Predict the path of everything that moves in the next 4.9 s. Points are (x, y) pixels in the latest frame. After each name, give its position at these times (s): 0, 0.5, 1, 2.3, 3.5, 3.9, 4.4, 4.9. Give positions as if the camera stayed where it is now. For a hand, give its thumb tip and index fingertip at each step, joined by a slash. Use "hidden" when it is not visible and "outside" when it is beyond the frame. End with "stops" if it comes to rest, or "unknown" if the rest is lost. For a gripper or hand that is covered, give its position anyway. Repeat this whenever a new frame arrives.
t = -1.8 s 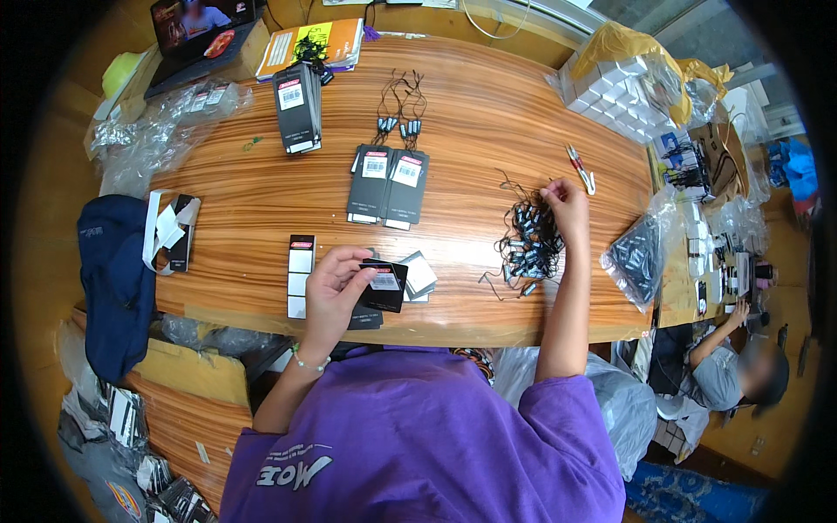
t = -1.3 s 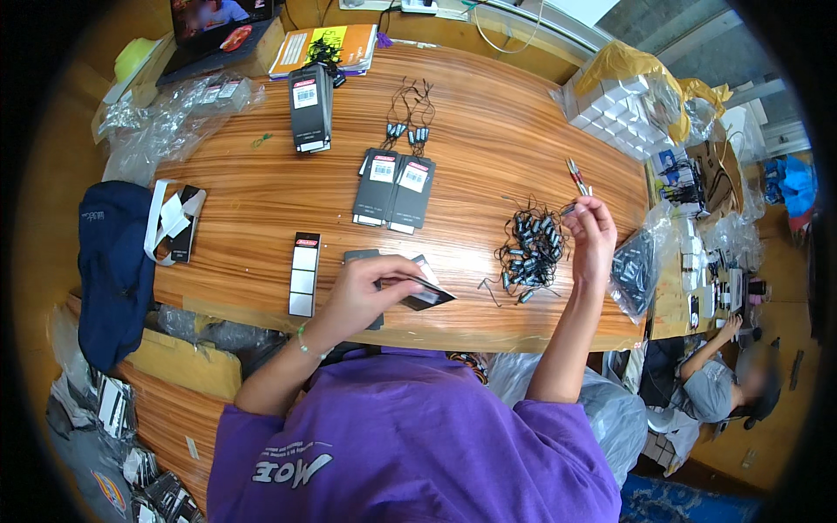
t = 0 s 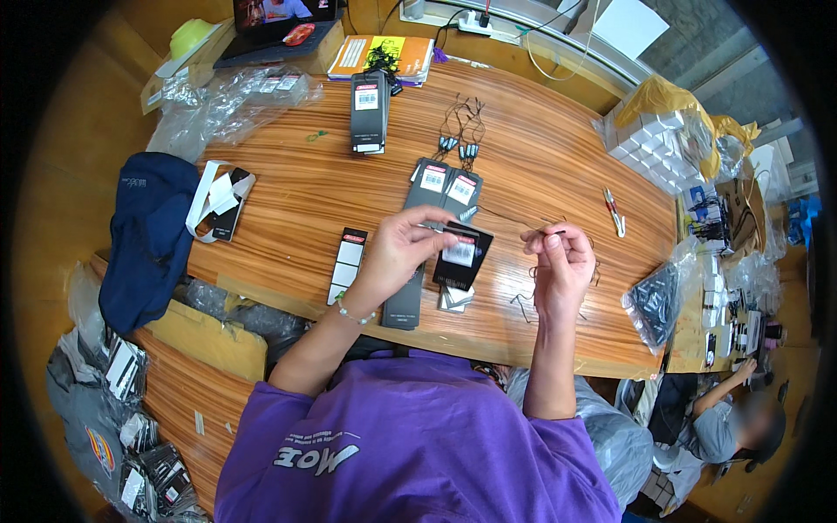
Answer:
black hang tag with barcode card: (462, 255) (454, 232) (458, 231) (473, 233) (486, 260) (483, 270) (474, 269) (471, 254)
black string with plastic seal: (471, 213) hidden hidden (520, 228) hidden hidden hidden (513, 218)
long white label strip with black top: (347, 265) (347, 265) (347, 265) (347, 265) (396, 254) (484, 244) (454, 210) (447, 202)
left hand: (454, 244)/(455, 229) (450, 227)/(445, 220) (457, 233)/(454, 227) (468, 254)/(465, 246) (398, 242)/(396, 214) (482, 256)/(487, 238) (473, 251)/(487, 241) (460, 238)/(472, 228)
right hand: (546, 239)/(546, 228) (475, 241)/(478, 238) (474, 239)/(476, 237) (576, 208)/(570, 208) (504, 250)/(512, 236) (504, 245)/(514, 238) (505, 240)/(503, 224) (569, 194)/(564, 193)

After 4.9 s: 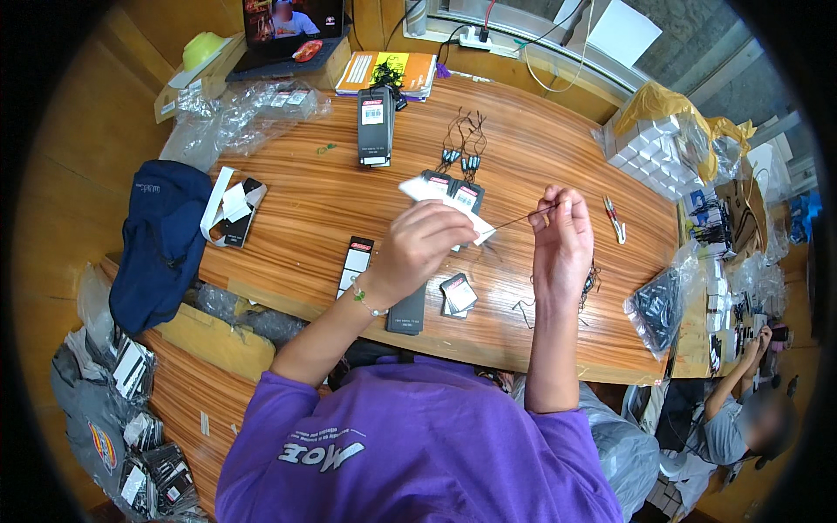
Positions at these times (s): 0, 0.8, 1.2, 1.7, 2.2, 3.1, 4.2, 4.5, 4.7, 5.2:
black hang tag with barcode card: (470, 258) (465, 233) (463, 238) (455, 251) (448, 262) (466, 243) (434, 222) (419, 208) (420, 200) (430, 209)
black string with plastic seal: (510, 224) (469, 218) (470, 218) (475, 224) (479, 245) (510, 218) (496, 176) (470, 147) (462, 140) (457, 153)
long white label strip with black top: (447, 209) hidden hidden hidden hidden hidden hidden hidden (401, 230) (417, 234)
left hand: (460, 243)/(471, 234) (463, 225)/(461, 207) (460, 225)/(464, 208) (461, 228)/(468, 215) (468, 248)/(475, 235) (474, 276)/(463, 248) (456, 235)/(455, 184) (435, 199)/(439, 168) (437, 185)/(438, 160) (443, 198)/(437, 168)
right hand: (563, 199)/(558, 198) (521, 200)/(517, 192) (490, 219)/(496, 208) (485, 226)/(495, 221) (485, 241)/(492, 232) (514, 216)/(496, 226) (516, 158)/(504, 157) (518, 107)/(506, 103) (521, 77)/(513, 74) (481, 90)/(478, 91)

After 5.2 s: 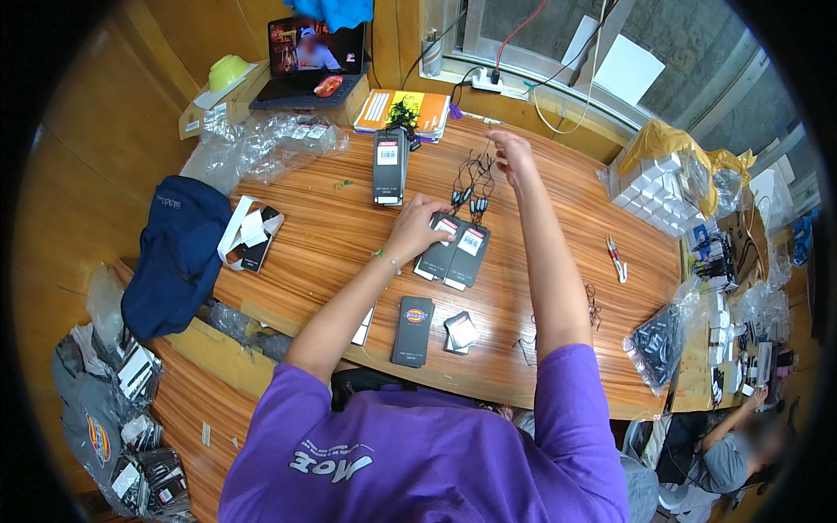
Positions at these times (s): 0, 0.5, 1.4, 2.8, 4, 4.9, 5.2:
black hang tag with logo: (412, 331) (412, 331) (399, 318) (449, 337) (469, 351) (453, 297) (454, 290)
small barcode card: (460, 329) (460, 329) (463, 328) (448, 337) (480, 353) (463, 300) (464, 289)
black string with plastic seal: hidden hidden hidden (561, 313) (502, 322) (499, 313) hidden
left hand: (450, 238)/(446, 209) (404, 308)/(406, 271) (402, 313)/(403, 295) (441, 335)/(446, 321) (480, 349)/(488, 343) (455, 302)/(461, 288) (456, 297)/(460, 282)
right hand: (490, 133)/(488, 134) (487, 154)/(486, 147) (473, 323)/(471, 315) (558, 311)/(562, 309) (519, 300)/(522, 280) (526, 303)/(533, 277) (484, 303)/(492, 280)

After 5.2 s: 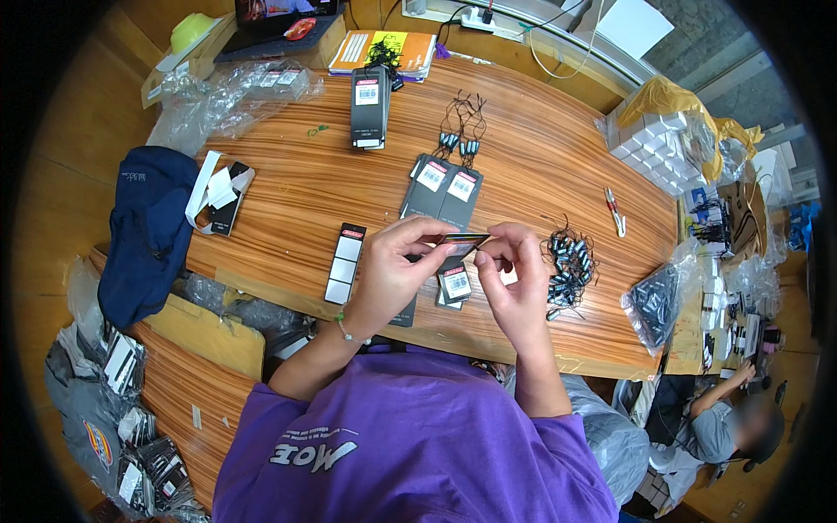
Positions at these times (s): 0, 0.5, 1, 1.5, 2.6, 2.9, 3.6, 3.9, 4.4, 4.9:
black hang tag with logo: (458, 247) (468, 244) (458, 245) (437, 208) (524, 276) (515, 249) (487, 268) (487, 271) (480, 280) hidden
black string with plastic seal: hidden hidden hidden hidden (572, 246) (551, 242) hidden hidden hidden hidden
long white label strip with black top: (344, 263) (344, 263) (344, 263) (344, 263) (344, 263) (343, 260) (479, 249) (489, 247) (465, 229) (454, 194)
left hand: (450, 250)/(454, 233) (459, 256)/(461, 238) (460, 262)/(463, 248) (450, 258)/(467, 249) (348, 256)/(351, 223) (343, 244)/(344, 221) (475, 255)/(478, 241) (479, 258)/(485, 246) (482, 268)/(490, 256) (473, 270)/(486, 268)
right hand: (482, 257)/(492, 231) (478, 254)/(488, 226) (481, 249)/(502, 225) (482, 247)/(480, 227) (591, 240)/(592, 233) (569, 243)/(574, 233) (498, 253)/(512, 229) (504, 253)/(519, 230) (511, 256)/(513, 235) (504, 251)/(499, 246)

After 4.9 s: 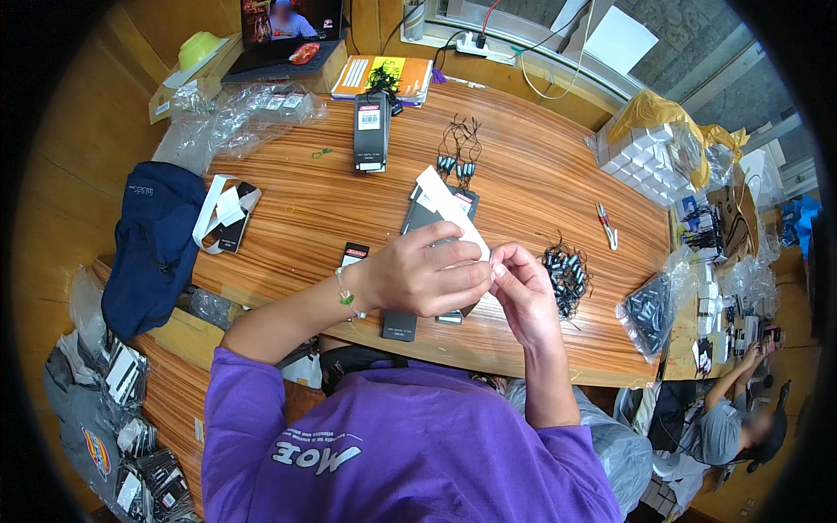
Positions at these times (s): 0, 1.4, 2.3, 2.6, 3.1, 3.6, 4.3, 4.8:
black hang tag with logo: hidden (455, 243) (456, 242) (459, 250) (458, 265) (459, 279) (469, 269) (453, 277)
small barcode card: hidden hidden (456, 235) (461, 244) (454, 261) (455, 273) (460, 264) (450, 269)
black string with plastic seal: hidden (480, 215) (461, 219) (463, 229) (466, 244) (465, 256) (469, 254) (468, 249)
left hand: (471, 283)/(483, 281) (451, 229)/(456, 221) (447, 224)/(451, 207) (452, 229)/(453, 221) (460, 236)/(456, 237) (461, 244)/(457, 248) (461, 243)/(456, 244) (464, 233)/(464, 244)
right hand: (499, 265)/(494, 261) (530, 218)/(528, 218) (499, 229)/(499, 224) (482, 237)/(493, 225) (474, 245)/(488, 237) (471, 259)/(484, 247) (475, 258)/(488, 249) (484, 260)/(497, 241)

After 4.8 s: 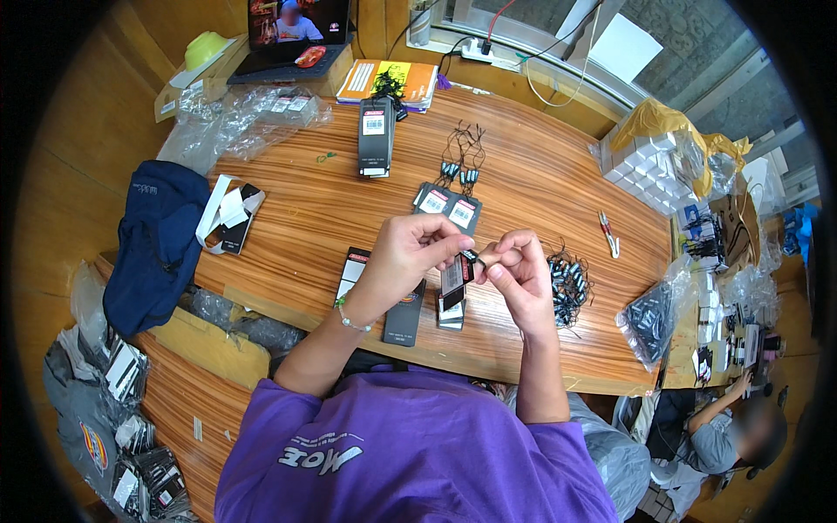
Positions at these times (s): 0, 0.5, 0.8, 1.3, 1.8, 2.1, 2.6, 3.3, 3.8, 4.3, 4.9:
black hang tag with logo: (455, 284) (456, 287) (463, 284) (470, 284) (483, 245) (489, 277) (476, 290) (464, 228) stops
small barcode card: (452, 276) (456, 281) (456, 282) (469, 271) (480, 261) (487, 261) (480, 266) (464, 205) (462, 209) stops
black string with plastic seal: (471, 256) (471, 265) (476, 268) (482, 246) (530, 227) (533, 221) (530, 218) (503, 169) (486, 171) (475, 169) (472, 176)
left hand: (467, 241)/(467, 251) (469, 249)/(467, 257) (475, 254)/(471, 263) (485, 254)/(470, 223) (479, 291)/(464, 270) (483, 275)/(473, 261) (478, 275)/(499, 237) (463, 215)/(471, 191) (458, 216)/(463, 186) (404, 262)/(404, 232) (410, 282)/(409, 254)
right hand: (486, 268)/(499, 249) (485, 268)/(498, 252) (484, 271)/(496, 255) (487, 250)/(484, 245) (528, 234)/(524, 228) (540, 230)/(529, 222) (553, 214)/(547, 201) (574, 117)/(558, 116) (526, 112)/(515, 116) (486, 114)/(478, 119) (480, 236)/(479, 223)

